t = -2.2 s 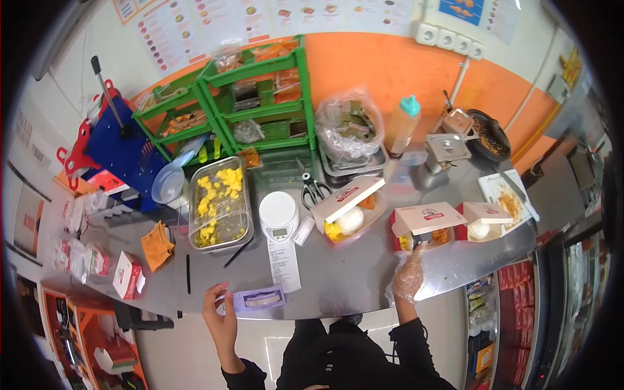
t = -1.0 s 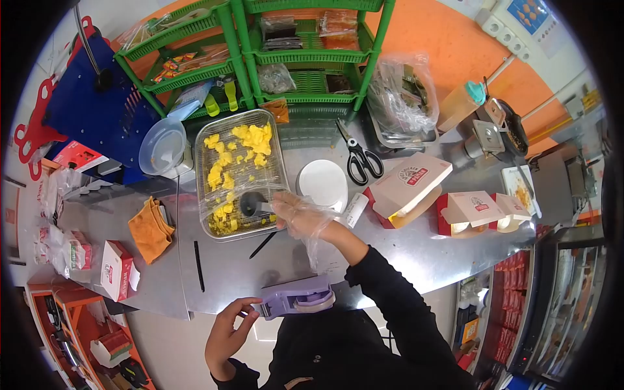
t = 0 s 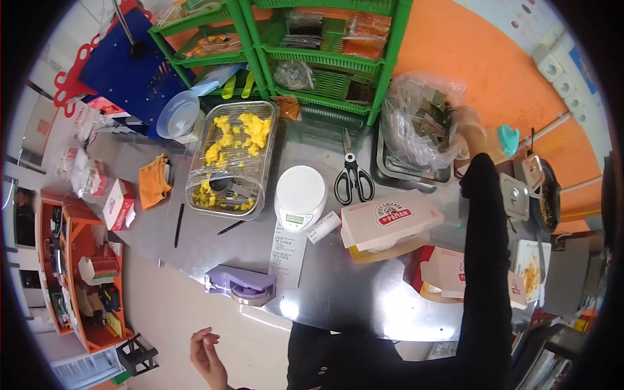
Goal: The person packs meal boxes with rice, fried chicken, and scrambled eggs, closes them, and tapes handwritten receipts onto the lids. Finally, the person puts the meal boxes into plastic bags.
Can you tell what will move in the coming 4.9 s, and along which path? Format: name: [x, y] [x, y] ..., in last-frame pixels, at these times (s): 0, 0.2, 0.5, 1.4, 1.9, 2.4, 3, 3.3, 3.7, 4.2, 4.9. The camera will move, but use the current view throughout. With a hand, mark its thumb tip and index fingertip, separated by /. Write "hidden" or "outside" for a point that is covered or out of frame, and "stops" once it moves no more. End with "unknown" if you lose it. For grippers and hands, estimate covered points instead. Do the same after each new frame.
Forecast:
banana leaf piece: hidden [451, 119] [496, 140] [491, 319] hidden hidden hidden hidden hidden hidden hidden
red and white meal box: [441, 274] [441, 274] [441, 274] [452, 273] [455, 276] hidden hidden hidden hidden hidden hidden
red and white meal box: [516, 290] [516, 290] [516, 290] [516, 290] [501, 288] hidden hidden hidden hidden hidden hidden
left hand: [207, 337]/[210, 331] [226, 354]/[229, 347] [272, 377]/[275, 368] [459, 326]/[476, 309] [463, 346]/[478, 326] unknown
right hand: [454, 110]/[454, 109] [456, 110]/[457, 110] [510, 141]/[508, 139] [491, 325]/[492, 317] [491, 278]/[494, 272] unknown

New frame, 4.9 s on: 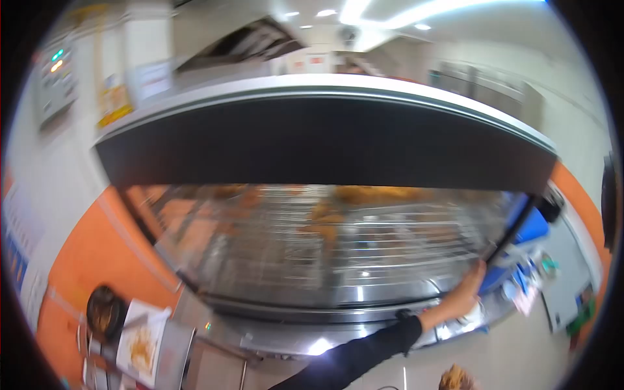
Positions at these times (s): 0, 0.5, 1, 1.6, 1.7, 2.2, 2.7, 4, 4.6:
sliding glass door of the food warmer: [424, 246] [299, 269] hidden hidden hidden hidden hidden hidden hidden
fried chicken piece: [454, 378] [264, 377] outside stops
left hand: [474, 298]/[480, 263] [191, 382]/[183, 368] outside unknown
right hand: [448, 381]/[452, 361] [261, 380]/[255, 368] outside unknown

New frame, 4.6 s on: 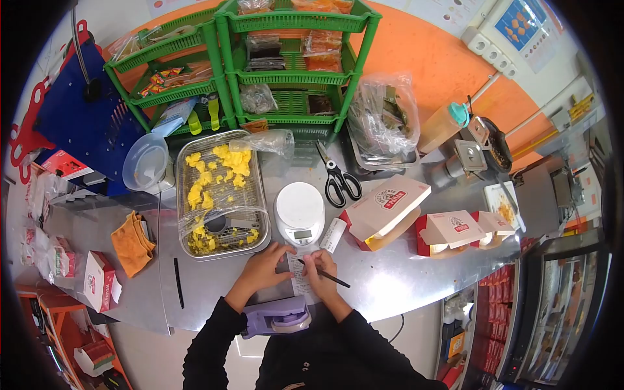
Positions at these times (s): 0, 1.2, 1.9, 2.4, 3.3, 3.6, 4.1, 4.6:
black pen: [329, 276] [327, 287] [352, 280] [346, 281] [370, 288] [341, 287] [327, 293] [335, 279]
left hand: [292, 278]/[292, 254] [294, 286]/[293, 253] [294, 290]/[297, 255] [287, 286]/[291, 250] [295, 290]/[295, 254] stops
right hand: [307, 256]/[308, 266] [310, 266]/[316, 279] [350, 276]/[343, 284] [353, 283]/[345, 289] [365, 270]/[359, 263] [318, 275]/[323, 284] [308, 281]/[317, 292] [314, 265]/[320, 277]

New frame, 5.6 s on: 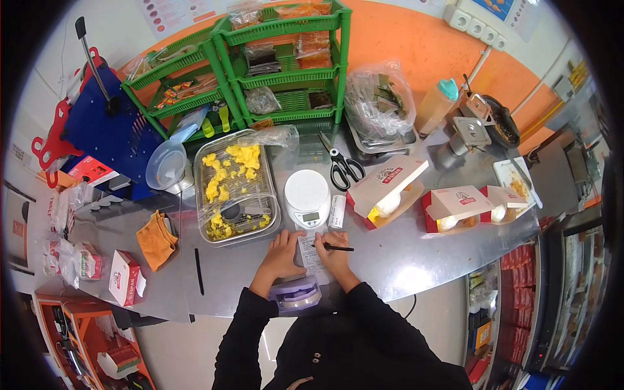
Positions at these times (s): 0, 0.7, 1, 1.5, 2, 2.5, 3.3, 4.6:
black pen: [335, 248] [341, 252] [338, 255] [343, 256] [340, 258] [340, 262] [344, 271] [349, 244]
right hand: [317, 236]/[323, 246] [320, 242]/[328, 253] [319, 245]/[326, 255] [321, 245]/[328, 256] [321, 248]/[328, 259] [322, 251]/[330, 262] [325, 260]/[334, 272] [448, 211]/[458, 200]

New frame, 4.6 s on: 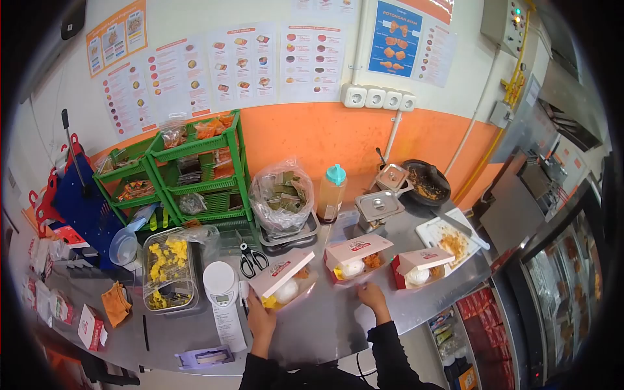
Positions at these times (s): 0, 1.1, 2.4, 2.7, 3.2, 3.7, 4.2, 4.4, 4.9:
red and white meal box: [284, 281] [311, 325] stops
left hand: [268, 307]/[251, 287] [280, 345]/[281, 323] [338, 263]/[326, 249] [323, 255]/[321, 248] [323, 250]/[321, 244] [331, 277]/[329, 257] [332, 286]/[338, 267] [334, 290]/[336, 267] [407, 269]/[396, 257]
right hand: [354, 286]/[367, 273] [344, 320]/[330, 302] [378, 246]/[390, 231] [382, 246]/[376, 239] [377, 254]/[372, 244] [374, 275]/[372, 252] [377, 280]/[374, 265] [381, 284]/[379, 268] [452, 258]/[449, 247]

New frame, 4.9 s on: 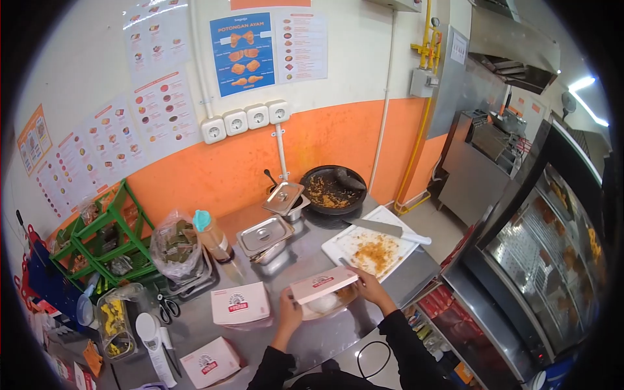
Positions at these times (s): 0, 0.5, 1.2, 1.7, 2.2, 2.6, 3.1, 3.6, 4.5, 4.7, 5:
red and white meal box: [241, 305] [241, 305] [241, 305] [241, 305] [241, 305] [241, 305] [241, 305] [241, 305] [245, 317] [242, 315] [168, 322]
red and white meal box: [325, 292] [326, 294] [325, 298] [324, 300] [324, 299] [327, 301] [324, 305] [326, 301] [237, 297] [233, 296] [155, 301]
left hand: [301, 299]/[289, 288] [298, 306]/[292, 286] [297, 311]/[293, 288] [299, 310]/[294, 287] [299, 312]/[294, 288] [308, 321]/[303, 293] [299, 318]/[285, 308] [293, 299]/[290, 302] [204, 291]/[216, 294] [198, 290]/[209, 292] [119, 305]/[136, 303]
right hand: [354, 278]/[349, 266] [357, 281]/[348, 271] [352, 282]/[349, 274] [349, 278]/[348, 274] [349, 295]/[349, 280] [356, 306]/[351, 284] [351, 299]/[352, 292] [345, 303]/[346, 300] [251, 295]/[260, 299] [248, 293]/[254, 297] [162, 297]/[177, 297]

